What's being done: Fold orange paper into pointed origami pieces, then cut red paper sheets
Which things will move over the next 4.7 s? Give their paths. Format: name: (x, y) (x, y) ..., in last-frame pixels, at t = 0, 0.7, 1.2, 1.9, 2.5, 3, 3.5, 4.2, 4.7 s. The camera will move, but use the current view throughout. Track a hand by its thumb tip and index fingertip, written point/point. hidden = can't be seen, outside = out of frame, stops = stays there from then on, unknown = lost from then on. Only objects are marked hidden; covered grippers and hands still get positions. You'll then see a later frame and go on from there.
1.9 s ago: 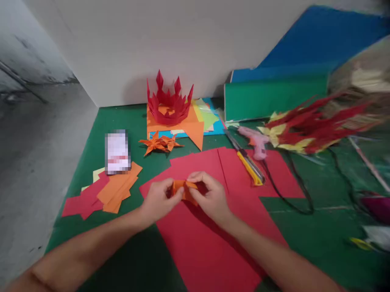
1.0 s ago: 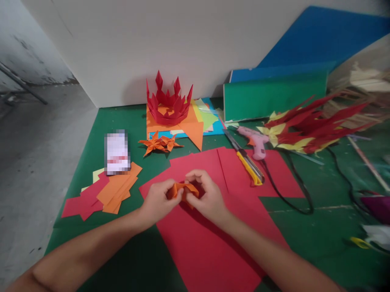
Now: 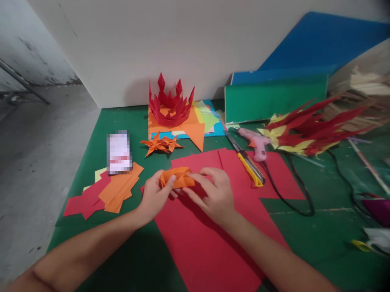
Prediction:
left hand: (176, 174)/(172, 181) (178, 173)/(174, 178) (178, 174)/(177, 177) stops
right hand: (189, 185)/(189, 176) (190, 188)/(181, 190) (190, 189)/(179, 193) (191, 188)/(184, 193) (189, 186)/(184, 186) (185, 188)/(184, 191) stops

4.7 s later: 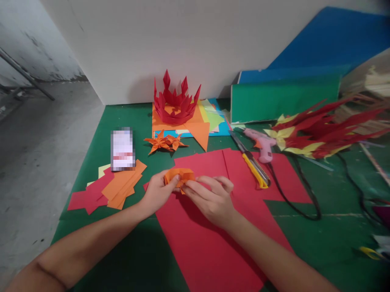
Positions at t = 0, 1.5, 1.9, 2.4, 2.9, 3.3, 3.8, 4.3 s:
partly folded orange paper piece: (180, 178) (180, 180) (178, 177) (180, 179) (182, 183) (186, 187) (187, 192) (192, 186)
left hand: (184, 173)/(182, 176) (186, 179)/(182, 178) (182, 176)/(177, 173) (186, 180)/(180, 178) (188, 186)/(182, 174) (186, 177)/(180, 178) (188, 181)/(183, 182) (185, 177)/(185, 176)
right hand: (193, 187)/(185, 191) (194, 187)/(188, 189) (200, 182)/(196, 173) (190, 183)/(191, 184) (189, 185)/(197, 190) (194, 180)/(197, 183) (191, 182)/(195, 186) (197, 176)/(199, 181)

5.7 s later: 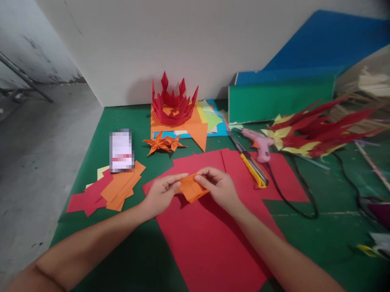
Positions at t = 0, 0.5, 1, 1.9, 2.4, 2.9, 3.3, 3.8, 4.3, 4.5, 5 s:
partly folded orange paper piece: (193, 187) (194, 180) (184, 184) (185, 196) (185, 199) (185, 199) (186, 198) (184, 198) (185, 198) (183, 194) (181, 196)
left hand: (184, 183)/(190, 177) (185, 185)/(182, 169) (183, 178)/(179, 177) (188, 185)/(179, 181) (190, 192)/(182, 188) (190, 191)/(183, 190) (189, 192)/(185, 191) (189, 192)/(186, 191) (184, 185)/(186, 186) stops
right hand: (195, 177)/(198, 178) (201, 171)/(204, 172) (193, 184)/(199, 186) (191, 184)/(188, 182) (188, 187)/(195, 193) (189, 187)/(194, 191) (192, 186)/(188, 185) (190, 187)/(189, 185) (191, 184)/(190, 184) (190, 189)/(191, 188) (189, 190)/(189, 192)

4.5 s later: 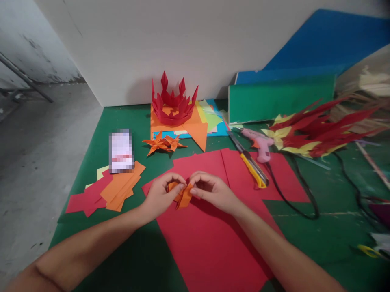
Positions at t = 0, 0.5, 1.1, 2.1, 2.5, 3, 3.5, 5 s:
left hand: (182, 185)/(184, 185) (184, 187)/(183, 186) (185, 190)/(187, 189) (184, 187)/(187, 188) (185, 189)/(188, 189) (185, 190)/(189, 189) (184, 193)/(189, 192) (185, 193)/(184, 195)
right hand: (190, 189)/(191, 188) (189, 190)/(189, 192) (187, 198)/(192, 193) (187, 188)/(190, 184) (186, 189)/(191, 185) (187, 188)/(192, 187) (192, 192)/(185, 191) (188, 188)/(194, 189)

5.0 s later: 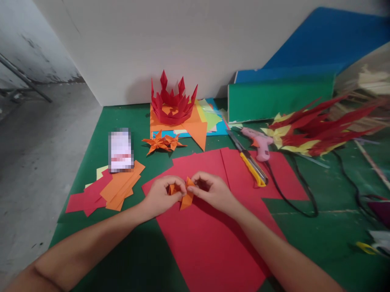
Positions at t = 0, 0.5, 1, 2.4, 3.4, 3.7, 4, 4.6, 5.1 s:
left hand: (184, 192)/(184, 194) (184, 186)/(189, 183) (186, 183)/(179, 179) (183, 183)/(176, 183) (188, 184)/(176, 182) (184, 184)/(177, 179) (187, 187)/(185, 180) (186, 184)/(180, 185) (183, 184)/(184, 186)
right hand: (188, 188)/(193, 188) (190, 180)/(189, 180) (187, 187)/(192, 186) (188, 187)/(194, 193) (187, 190)/(199, 196) (188, 190)/(197, 196) (187, 190)/(195, 197) (191, 182)/(195, 188) (190, 187)/(192, 172)

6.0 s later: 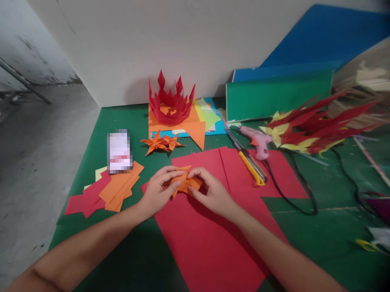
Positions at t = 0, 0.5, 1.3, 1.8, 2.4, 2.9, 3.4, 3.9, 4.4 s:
partly folded orange paper piece: (185, 182) (182, 181) (183, 187) (183, 189) (183, 190) (185, 191) (175, 178) (176, 178) (177, 180)
left hand: (180, 180)/(185, 174) (177, 178)/(181, 173) (183, 183)/(187, 181) (181, 185)/(187, 183) (181, 187)/(175, 182) (183, 188)/(173, 183) (173, 172)/(162, 173) (173, 172)/(161, 180) (172, 176)/(177, 176)

